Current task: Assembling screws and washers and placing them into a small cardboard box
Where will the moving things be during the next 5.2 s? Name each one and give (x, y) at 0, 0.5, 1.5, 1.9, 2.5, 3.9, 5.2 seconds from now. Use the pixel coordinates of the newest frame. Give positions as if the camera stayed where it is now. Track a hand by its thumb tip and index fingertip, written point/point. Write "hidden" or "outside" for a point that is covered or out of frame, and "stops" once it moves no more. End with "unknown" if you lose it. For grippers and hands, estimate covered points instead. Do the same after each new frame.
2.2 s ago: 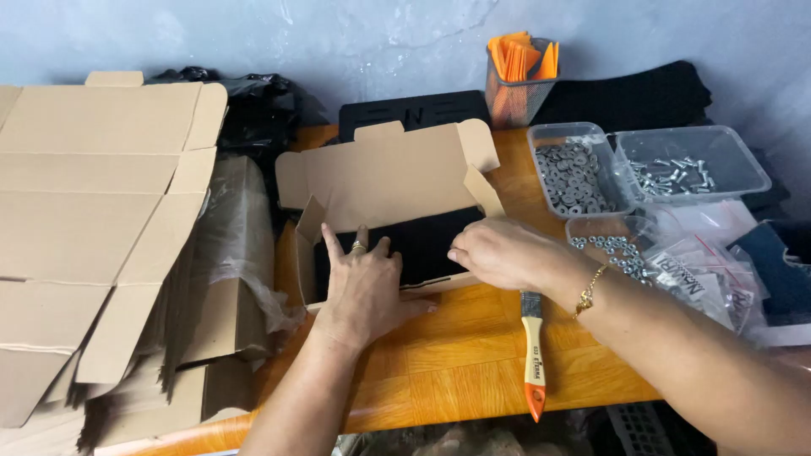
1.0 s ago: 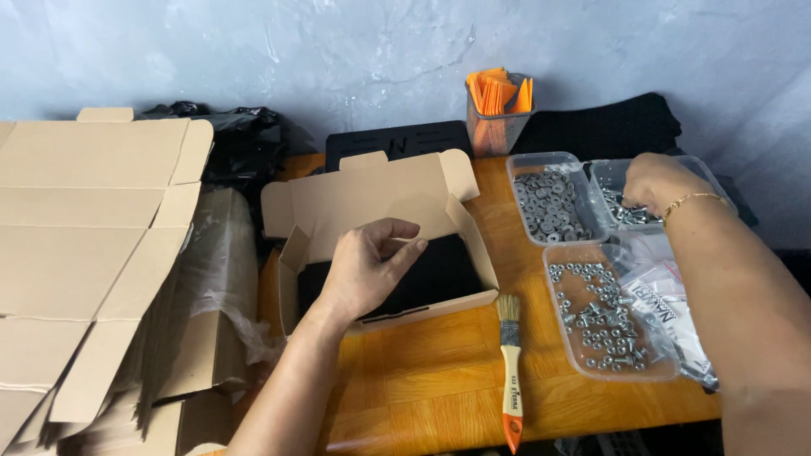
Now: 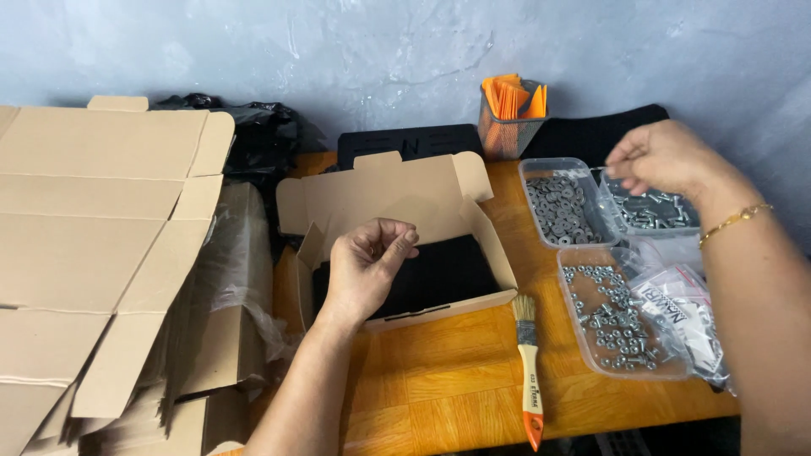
small silver screw: (599, 168) (433, 247) (421, 233) (425, 236) (423, 238) (440, 249) (444, 252)
flat silver washer: hidden hidden hidden (573, 211) hidden (440, 249) (443, 252)
left hand: (413, 233)/(415, 236) (422, 235)/(436, 239) (417, 241)/(424, 237) (422, 243)/(425, 240) (421, 244)/(423, 240) (438, 256)/(434, 251) (445, 249)/(450, 244)
right hand: (613, 174)/(608, 170) (434, 247)/(431, 235) (563, 212)/(561, 212) (572, 205)/(564, 207) (568, 204)/(559, 203) (451, 249)/(441, 248) (444, 254)/(442, 249)

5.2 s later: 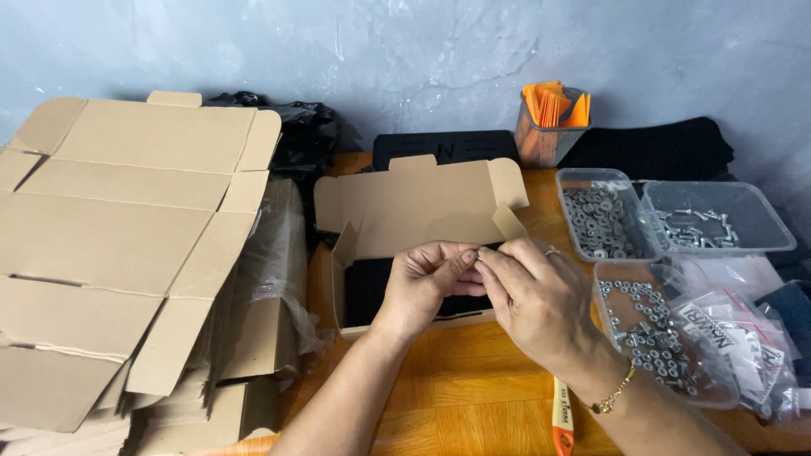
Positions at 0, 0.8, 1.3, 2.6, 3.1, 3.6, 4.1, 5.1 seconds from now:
small silver screw: (476, 257) (491, 270) (485, 283) (469, 264) (467, 263) (465, 260) (465, 259) (484, 274)
flat silver washer: (478, 257) (486, 270) (487, 284) (469, 264) (467, 263) (465, 260) (465, 259) (483, 274)
left hand: (478, 254)/(483, 250) (480, 255)/(489, 275) (485, 266)/(489, 282) (466, 259)/(472, 259) (462, 258)/(468, 256) (459, 255)/(467, 254) (459, 254)/(467, 255) (478, 264)/(485, 268)
right hand: (479, 260)/(477, 254) (494, 269)/(488, 268) (496, 279)/(489, 282) (628, 353)/(622, 332) (630, 337)/(619, 334) (650, 339)/(645, 346) (618, 293)/(606, 285) (531, 293)/(529, 276)

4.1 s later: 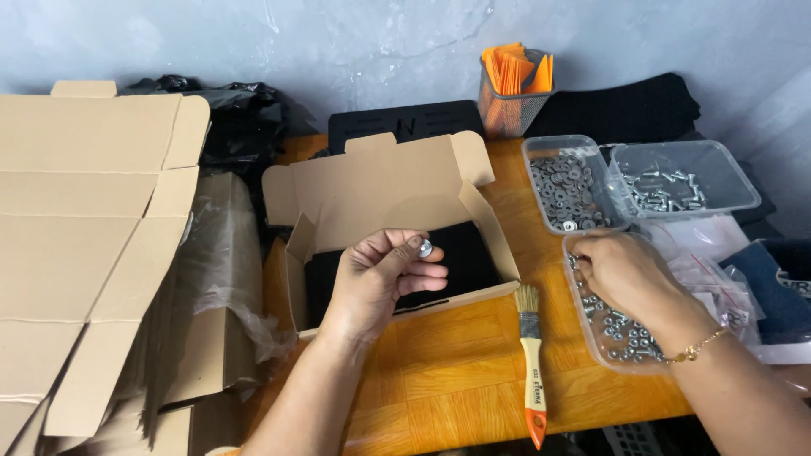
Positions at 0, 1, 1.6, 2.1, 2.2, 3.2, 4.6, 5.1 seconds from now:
small silver screw: (424, 247) (445, 261) (440, 264) (440, 264) (440, 265) (446, 272) hidden (449, 273)
flat silver washer: (424, 247) (444, 261) (438, 265) (440, 264) (440, 265) (446, 272) hidden (449, 273)
small silver nut: hidden (490, 271) (436, 266) (438, 266) (439, 266) (441, 270) hidden (445, 271)
left hand: (417, 243)/(426, 242) (438, 252)/(446, 254) (438, 251)/(445, 257) (439, 253)/(444, 260) (439, 252)/(445, 259) (443, 258)/(449, 265) stops
right hand: (587, 265)/(575, 258) (491, 281)/(487, 264) (441, 271)/(436, 257) (438, 274)/(435, 258) (443, 274)/(434, 256) (450, 276)/(441, 261) (453, 278)/(446, 265) (452, 273)/(440, 261)

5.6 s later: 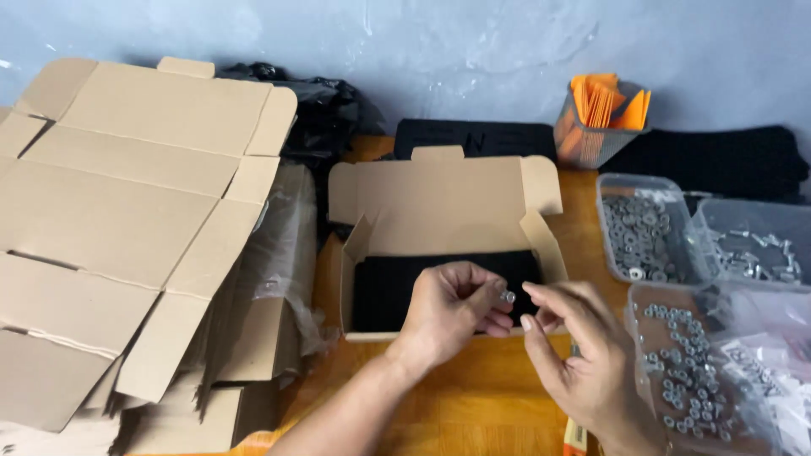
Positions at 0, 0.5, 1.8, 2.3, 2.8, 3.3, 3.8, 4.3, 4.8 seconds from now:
left hand: (504, 285)/(506, 292) (504, 281)/(506, 293) (504, 293)/(507, 303) (503, 290)/(504, 301) (500, 283)/(504, 297) (509, 294)/(511, 306) (502, 290)/(504, 301) (498, 284)/(503, 297) (505, 300)/(511, 308)
right hand: (530, 317)/(528, 285) (508, 310)/(516, 289) (514, 319)/(510, 306) (515, 317)/(508, 304) (510, 316)/(508, 293) (516, 312)/(527, 330) (511, 320)/(502, 301) (508, 309)/(514, 287) (512, 324)/(509, 299)

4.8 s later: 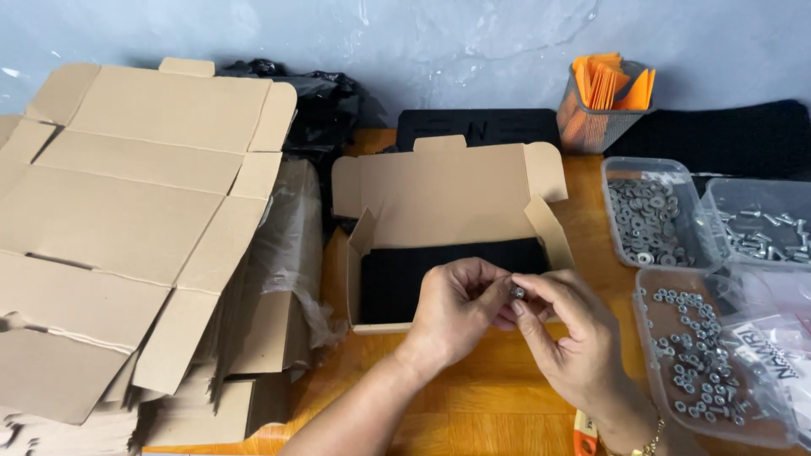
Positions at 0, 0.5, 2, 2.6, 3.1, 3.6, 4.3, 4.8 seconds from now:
small silver screw: (516, 291) (534, 282) (526, 288) (530, 298) (532, 292) stops
small silver nut: (520, 293) (533, 283) (530, 289) (536, 299) (538, 291) stops
right hand: (520, 304)/(517, 279) (541, 290)/(540, 276) (535, 297)/(530, 281) (544, 308)/(539, 289) (542, 300)/(548, 264) (536, 307)/(546, 272) (538, 299)/(545, 304) (544, 301)/(548, 276)

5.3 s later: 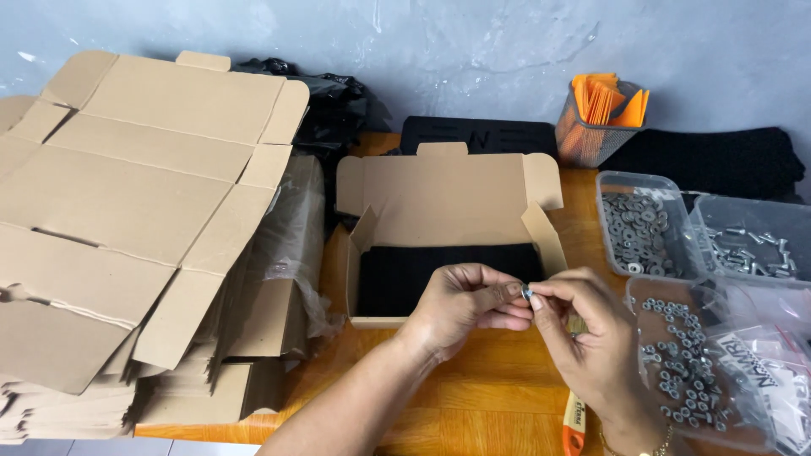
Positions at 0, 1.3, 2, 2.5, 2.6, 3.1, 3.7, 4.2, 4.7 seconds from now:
left hand: (519, 288)/(522, 289) (521, 282)/(523, 287) (525, 288)/(526, 301) (525, 292)/(532, 300) (526, 291)/(527, 300) (527, 293)/(533, 303) (527, 291)/(528, 307) (520, 289)/(522, 302) (521, 288)/(520, 299)

